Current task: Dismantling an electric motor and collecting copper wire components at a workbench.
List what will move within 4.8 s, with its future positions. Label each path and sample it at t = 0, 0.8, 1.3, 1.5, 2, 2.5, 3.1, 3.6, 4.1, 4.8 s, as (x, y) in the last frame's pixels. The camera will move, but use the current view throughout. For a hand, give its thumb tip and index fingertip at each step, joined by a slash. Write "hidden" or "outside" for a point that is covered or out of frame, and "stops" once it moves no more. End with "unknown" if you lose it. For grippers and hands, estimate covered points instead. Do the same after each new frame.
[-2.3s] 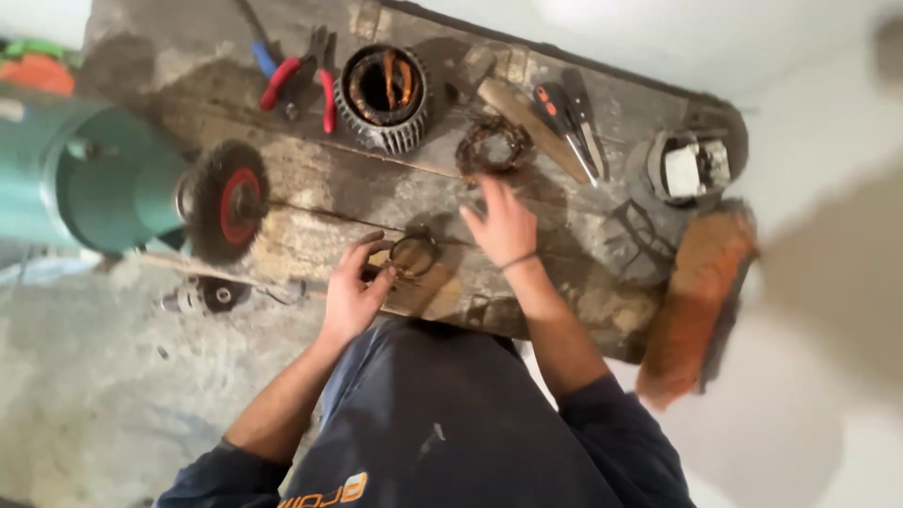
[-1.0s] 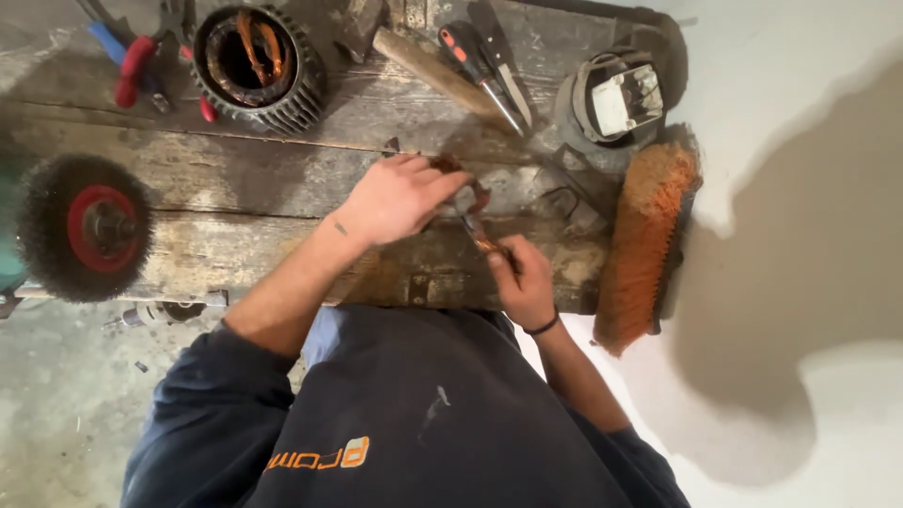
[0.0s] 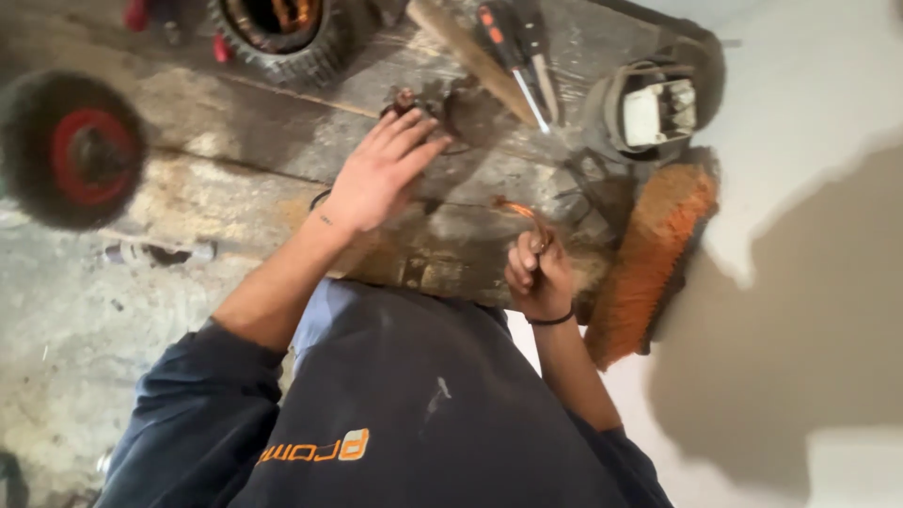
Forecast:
tangled dark copper winding bundle: (420, 120) (425, 131) (431, 131) (429, 131) (450, 138) (445, 159) (414, 156) (411, 160) (425, 159) (447, 200)
curved bright copper wire piece: (322, 200) (335, 209) (350, 207) (338, 203) (305, 199) (305, 199) (305, 199) (319, 206) (335, 206) (304, 197)
left hand: (414, 180)/(441, 136) (323, 218)/(314, 201) (342, 239)/(345, 189) (338, 214)/(326, 168) (432, 177)/(442, 118) (435, 166)/(456, 141) (386, 227)/(395, 204) (297, 206)/(293, 186) (318, 193)/(316, 177) (434, 237)/(437, 197)
right hand: (555, 252)/(537, 247) (406, 207)/(411, 188) (461, 141)/(476, 119) (462, 139)/(470, 126) (471, 166)/(474, 151) (514, 205)/(520, 199) (429, 248)/(435, 230) (433, 172)/(437, 154) (432, 141)/(446, 124) (460, 232)/(485, 172)

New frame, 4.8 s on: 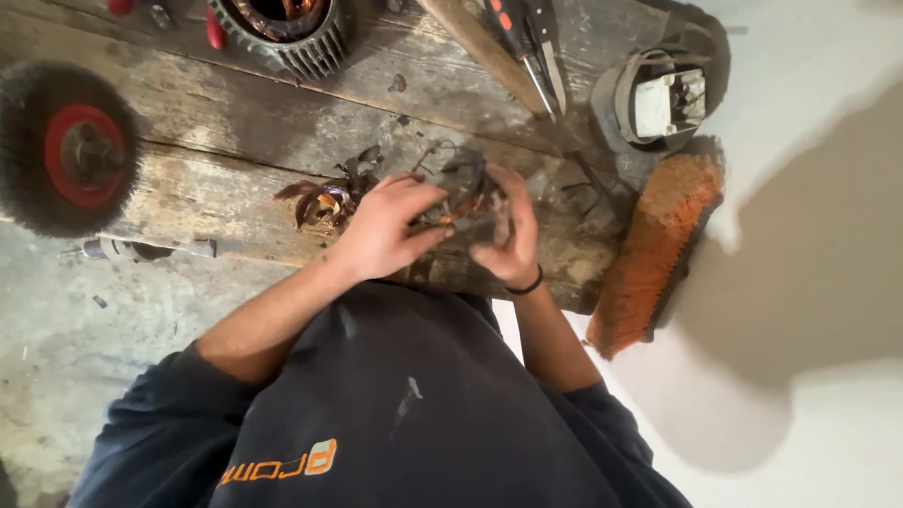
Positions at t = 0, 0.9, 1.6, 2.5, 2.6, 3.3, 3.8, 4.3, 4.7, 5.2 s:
tangled dark copper winding bundle: (459, 200) (403, 225) (325, 213) (367, 233) (365, 226) (340, 201) (338, 220) (294, 199) (285, 194) (329, 201)
clump of copper wire loops: hidden hidden hidden hidden hidden hidden (373, 218) (372, 250) (389, 204) hidden
left hand: (444, 237)/(447, 197) (368, 246)/(381, 225) (306, 246)/(315, 224) (382, 274)/(366, 242) (378, 265)/(363, 236) (329, 242)/(313, 214) (348, 249)/(334, 225) (277, 206)/(285, 194) (270, 208)/(277, 185) (316, 220)/(319, 198)
right hand: (470, 231)/(495, 169) (460, 229)/(471, 213) (426, 216)/(434, 196) (404, 240)/(397, 227) (404, 235)/(398, 224) (394, 200)/(400, 180) (390, 195)/(388, 193) (421, 253)/(418, 253) (420, 226)/(420, 219) (392, 221)/(393, 200)

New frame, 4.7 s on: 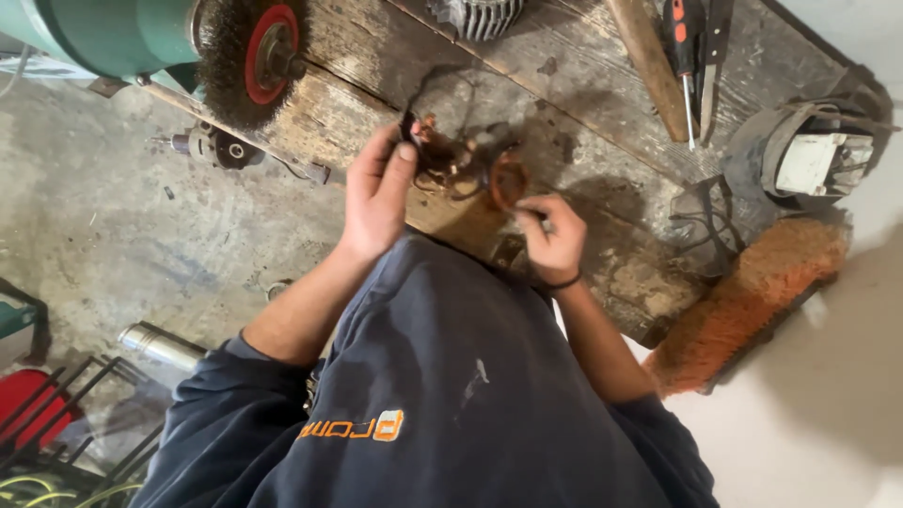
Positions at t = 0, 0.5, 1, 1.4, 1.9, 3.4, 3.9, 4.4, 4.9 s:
tangled dark copper winding bundle: (435, 141) (473, 160) (478, 168) (483, 165) (486, 176) (492, 208) (392, 148) (397, 158) (477, 176)
clump of copper wire loops: (505, 181) hidden hidden hidden hidden (494, 167) (494, 167) (486, 169) hidden
left hand: (411, 151)/(421, 131) (448, 175)/(455, 155) (467, 204)/(471, 177) (466, 194)/(466, 172) (460, 188)/(453, 180) (478, 204)/(475, 191) (381, 130)/(380, 118) (381, 137)/(387, 123) (443, 160)/(458, 143)
right hand: (525, 210)/(528, 204) (514, 198)/(521, 178) (492, 206)/(498, 177) (510, 200)/(518, 193) (520, 186)/(527, 162) (490, 224)/(487, 217) (525, 207)/(530, 201) (504, 204)/(515, 191) (522, 196)/(536, 167)

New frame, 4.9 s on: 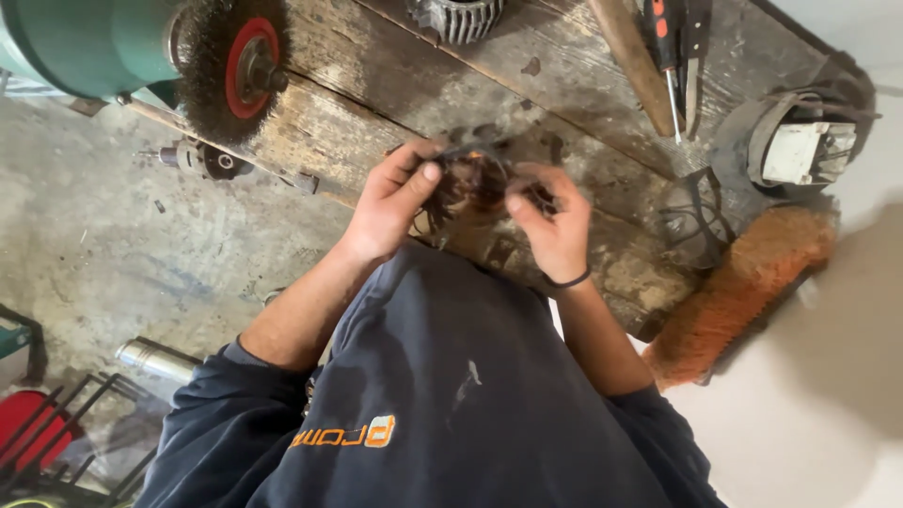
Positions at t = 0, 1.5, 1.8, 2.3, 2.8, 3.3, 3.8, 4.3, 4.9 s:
tangled dark copper winding bundle: (468, 181) (479, 210) (446, 170) (424, 177) (437, 168) (438, 185) (445, 196) (448, 190) (453, 182)
black binding string: hidden (519, 209) (598, 204) (583, 152) stops
left hand: (433, 166)/(448, 148) (471, 206)/(484, 186) (462, 190)/(467, 147) (416, 180)/(418, 149) (437, 176)/(429, 155) (444, 196)/(434, 177) (446, 206)/(445, 189) (454, 204)/(453, 201) (455, 190)/(442, 187)
right hand: (514, 198)/(526, 169) (533, 224)/(523, 206) (575, 216)/(582, 197) (596, 199)/(594, 172) (463, 187)/(467, 162) (464, 188)/(465, 175) (471, 214)/(480, 203) (488, 221)/(500, 204) (479, 192)/(482, 180)

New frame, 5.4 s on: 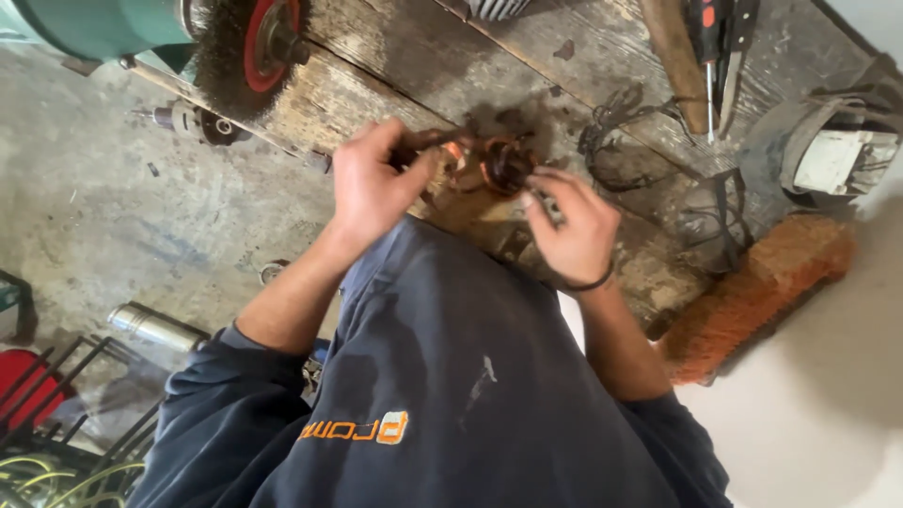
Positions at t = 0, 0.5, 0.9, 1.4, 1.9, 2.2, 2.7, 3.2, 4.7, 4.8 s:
tangled dark copper winding bundle: (420, 147) (462, 187) (431, 195) (396, 157) (342, 155) (385, 171) (403, 150) hidden (384, 121) (384, 121)
curved bright copper wire piece: (451, 150) (451, 150) (451, 150) (451, 150) (412, 144) (424, 146) (455, 147) (460, 147) (471, 152) (472, 152)
left hand: (431, 152)/(418, 143) (460, 192)/(452, 150) (441, 196)/(441, 174) (395, 164)/(401, 157) (334, 133)/(362, 132) (396, 169)/(393, 157) (412, 161)/(409, 142) (448, 154)/(446, 130) (473, 177)/(486, 153) (472, 176)/(486, 152)
right hand: (530, 191)/(536, 174) (498, 201)/(488, 175) (493, 214)/(487, 199) (465, 182)/(466, 163) (456, 168)/(459, 149) (447, 171)/(470, 161) (484, 164)/(494, 158) (480, 161)/(490, 157) (497, 175)/(499, 176) (499, 174)/(501, 174)

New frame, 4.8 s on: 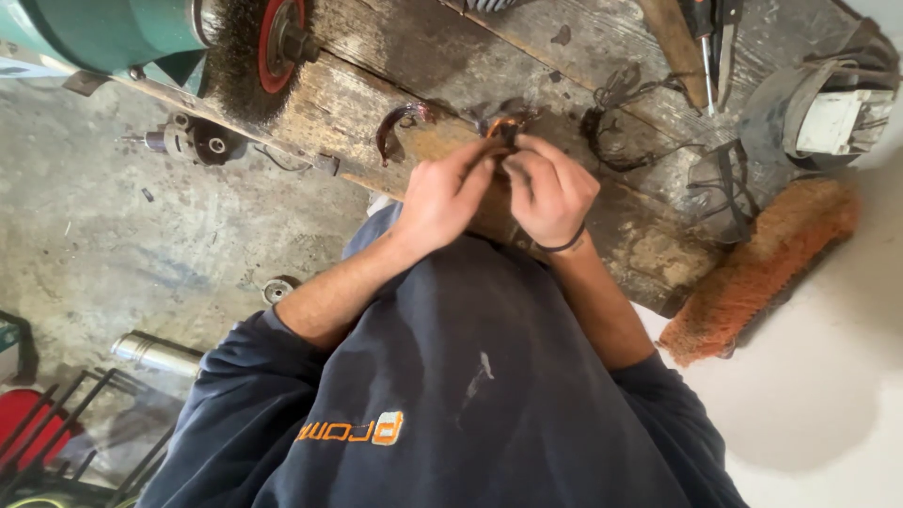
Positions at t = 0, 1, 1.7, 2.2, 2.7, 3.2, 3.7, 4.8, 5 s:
tangled dark copper winding bundle: (395, 121) (395, 121) (395, 121) (397, 107) (402, 106) (390, 152) (423, 134) (410, 119) (410, 119)
curved bright copper wire piece: (498, 131) (428, 180) (414, 194) (373, 92) (373, 94) (365, 128) (401, 115) (380, 101) (380, 101)
clump of copper wire loops: (516, 119) (516, 119) (516, 119) (516, 119) (516, 119) (516, 119) (499, 127) (504, 146) (504, 146)
left hand: (488, 163)/(499, 139) (428, 170)/(434, 155) (406, 191)/(410, 176) (378, 121)/(369, 102) (381, 129)/(360, 94) (373, 168)/(358, 147) (395, 146)/(388, 117) (350, 157)/(343, 128) (381, 168)/(382, 137)
right hand: (513, 159)/(516, 159) (459, 201)/(460, 161) (480, 153)/(475, 167) (471, 93)/(471, 60) (420, 122)/(429, 104) (418, 97)/(420, 84) (517, 150)/(520, 136) (460, 39)/(465, 29) (492, 77)/(495, 65)

